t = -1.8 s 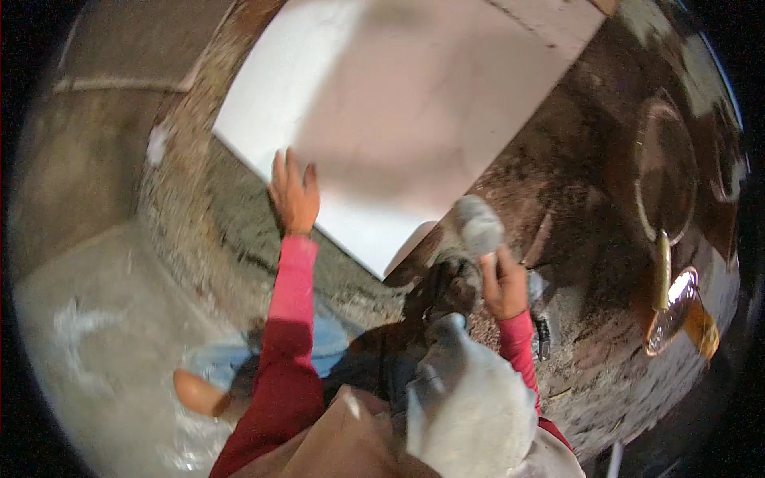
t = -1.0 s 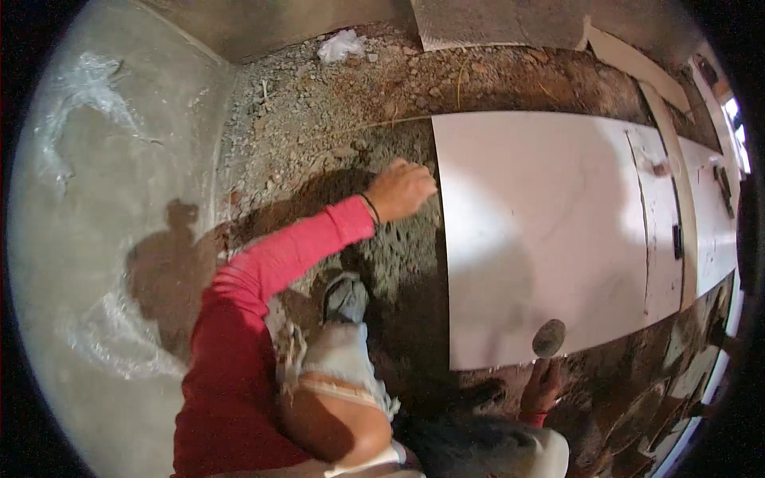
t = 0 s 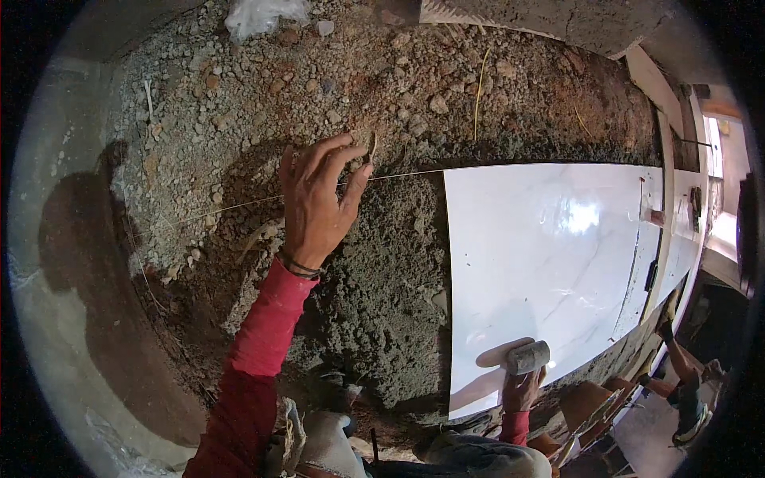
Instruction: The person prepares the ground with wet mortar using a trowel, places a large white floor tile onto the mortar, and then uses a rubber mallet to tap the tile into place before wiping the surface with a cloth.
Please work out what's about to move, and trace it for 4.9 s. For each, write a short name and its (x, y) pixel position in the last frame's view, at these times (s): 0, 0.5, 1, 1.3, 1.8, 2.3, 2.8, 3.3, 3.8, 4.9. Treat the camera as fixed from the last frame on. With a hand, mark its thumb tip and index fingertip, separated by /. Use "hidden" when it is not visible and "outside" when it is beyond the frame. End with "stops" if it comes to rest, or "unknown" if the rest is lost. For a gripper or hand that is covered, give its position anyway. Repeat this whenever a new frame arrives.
rubber mallet with wooden handle: (526, 364) (527, 362) (524, 363) (522, 359) (526, 372) (526, 372) (520, 369) (481, 310) (233, 259) (302, 254)
left hand: (367, 168)/(357, 150) (351, 165)/(347, 148) (336, 168)/(326, 161) (384, 191)/(382, 180) (533, 264)/(559, 230) (599, 237)/(617, 211) (526, 296)/(536, 275) (490, 337)/(461, 319) (494, 354)/(466, 333) (506, 369)/(480, 344)
right hand: (508, 369)/(530, 352) (509, 362)/(526, 345) (506, 364)/(522, 355) (502, 363)/(519, 356) (534, 359)/(536, 355) (557, 322)/(562, 319) (497, 368)/(509, 365) (492, 317)/(506, 295) (263, 246)/(263, 224) (319, 240)/(316, 218)

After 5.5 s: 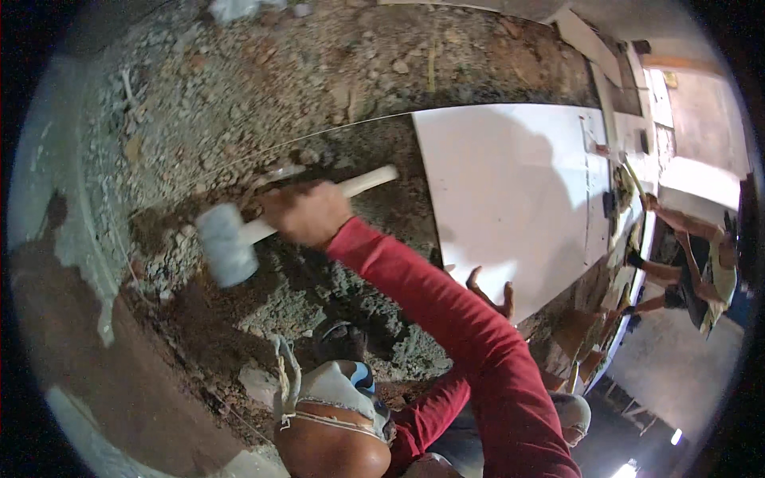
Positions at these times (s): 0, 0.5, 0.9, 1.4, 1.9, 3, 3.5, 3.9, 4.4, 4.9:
rubber mallet with wooden handle: (263, 226) (532, 238) (564, 259) (563, 259) (564, 261) (570, 254) (571, 263) (534, 248) stops
left hand: (499, 287)/(470, 268) (485, 272)/(455, 260) (457, 252)/(436, 246) (460, 247)/(431, 238) (446, 244)/(417, 232) (424, 221)/(399, 212) (443, 242)/(415, 230) (485, 249)/(475, 227) (514, 190)/(526, 168) (528, 196)/(537, 172)
right hand: (275, 217)/(269, 204) (508, 253)/(519, 229) (540, 262)/(550, 251) (537, 263)/(548, 252) (540, 263)/(548, 253) (544, 257)/(554, 247) (552, 261)/(554, 256) (523, 244)/(521, 240) (595, 214)/(599, 213) (552, 108)/(568, 108)

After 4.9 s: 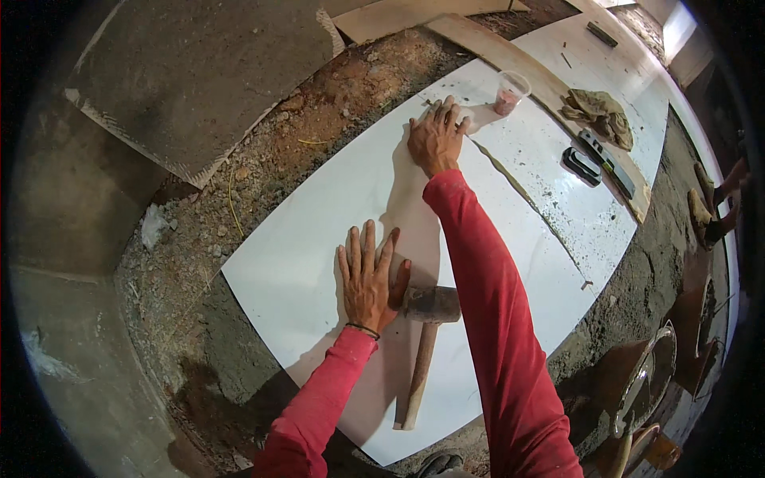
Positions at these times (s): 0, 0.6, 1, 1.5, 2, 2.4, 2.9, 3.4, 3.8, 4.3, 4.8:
left hand: (405, 263)/(394, 228) (399, 263)/(393, 231) (389, 276)/(379, 248) (522, 327)/(532, 306) (572, 263)/(574, 266) (578, 268)/(579, 269) (524, 350)/(511, 303) (329, 381)/(327, 364) (362, 443)/(366, 423) (388, 434)/(397, 417) (524, 327)/(532, 300)
right hand: (413, 122)/(437, 101) (427, 132)/(457, 125) (494, 207)/(533, 197) (525, 263)/(563, 246) (470, 282)/(509, 258) (480, 273)/(520, 252) (436, 144)/(468, 123) (516, 208)/(555, 204) (532, 250)/(570, 245) (587, 367)/(619, 347) (560, 375)/(576, 354)

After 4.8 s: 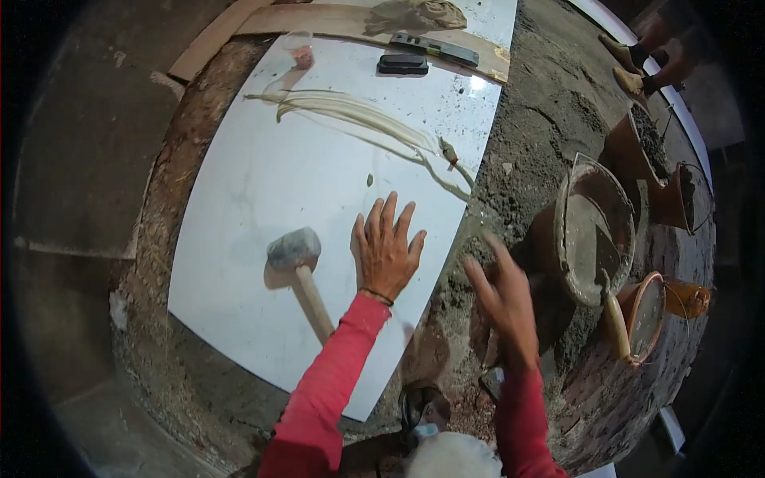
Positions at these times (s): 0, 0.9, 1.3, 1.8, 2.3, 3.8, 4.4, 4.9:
dirty beige cloth: (416, 14) outside (263, 127) (337, 124) (415, 168) (315, 300) (326, 325) (327, 328)
left hand: (420, 235)/(410, 205) (439, 248)/(429, 217) (440, 272)/(434, 243) (420, 253)/(413, 226) (376, 354)/(365, 332) (310, 310)/(294, 287) (337, 329)/(308, 306) (334, 335)/(311, 310)
right hand: (470, 265)/(487, 238) outside (250, 102)/(259, 66) (323, 115)/(341, 81) (406, 157)/(431, 126) (413, 188)/(441, 161) (454, 159)/(461, 148) (500, 193)/(502, 191)

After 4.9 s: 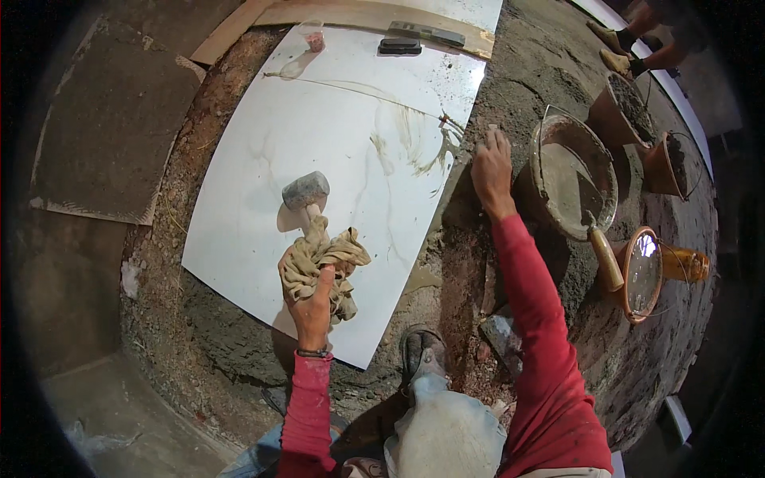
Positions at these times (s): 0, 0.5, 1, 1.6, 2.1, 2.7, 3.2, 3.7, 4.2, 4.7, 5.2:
dirty beige cloth: (323, 265) (331, 270) (337, 282) (334, 283) (310, 275) (364, 269) (325, 278) (278, 261) (403, 115) (418, 118) (403, 147)
left hand: (329, 266)/(309, 247) (334, 274)/(311, 253) (344, 290)/(312, 262) (336, 288)/(310, 267) (270, 292)/(271, 278) (384, 282)/(350, 246) (341, 282)/(319, 254) (298, 256)/(252, 237) (393, 144)/(415, 101) (436, 131)/(450, 115) (406, 169)/(435, 156)
right hand: (478, 149)/(480, 149) (563, 336)/(573, 321) (449, 126)/(460, 100) (436, 180)/(432, 155) (542, 344)/(563, 328) (374, 313)/(369, 268) (354, 307)/(344, 275) (320, 281)/(314, 267) (414, 181)/(430, 167) (454, 191)/(462, 183) (457, 239)/(460, 232)

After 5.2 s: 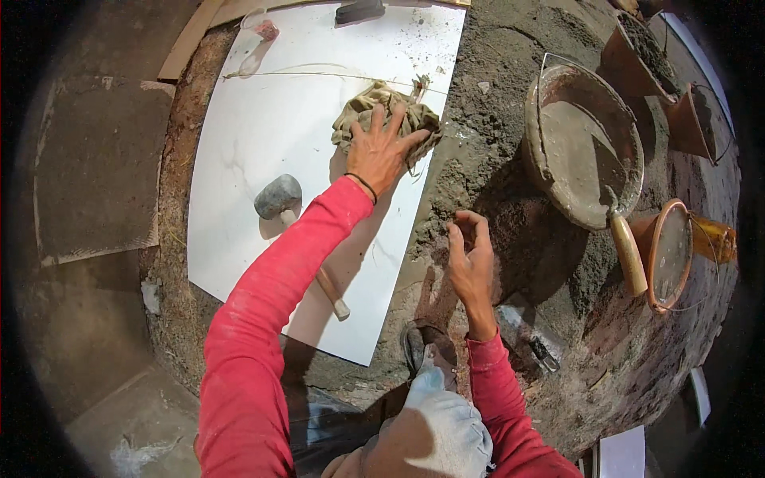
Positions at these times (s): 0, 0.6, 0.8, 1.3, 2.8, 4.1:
rubber mallet with wooden handle: (288, 217) (288, 217) (288, 217) (288, 217) (265, 248) (256, 225)
dirty beige cloth: (385, 123) (430, 245) (505, 291) (389, 104) (268, 92) (292, 175)
left hand: (393, 147)/(424, 128) (442, 285)/(429, 223) (493, 310)/(489, 250) (317, 160)/(296, 119) (291, 272)/(295, 285) (273, 261)/(288, 260)
right hand: (454, 226)/(460, 216) (444, 296)/(465, 258) (495, 318)/(503, 286) (392, 110)/(402, 81) (282, 95)/(271, 79) (295, 189)/(293, 159)

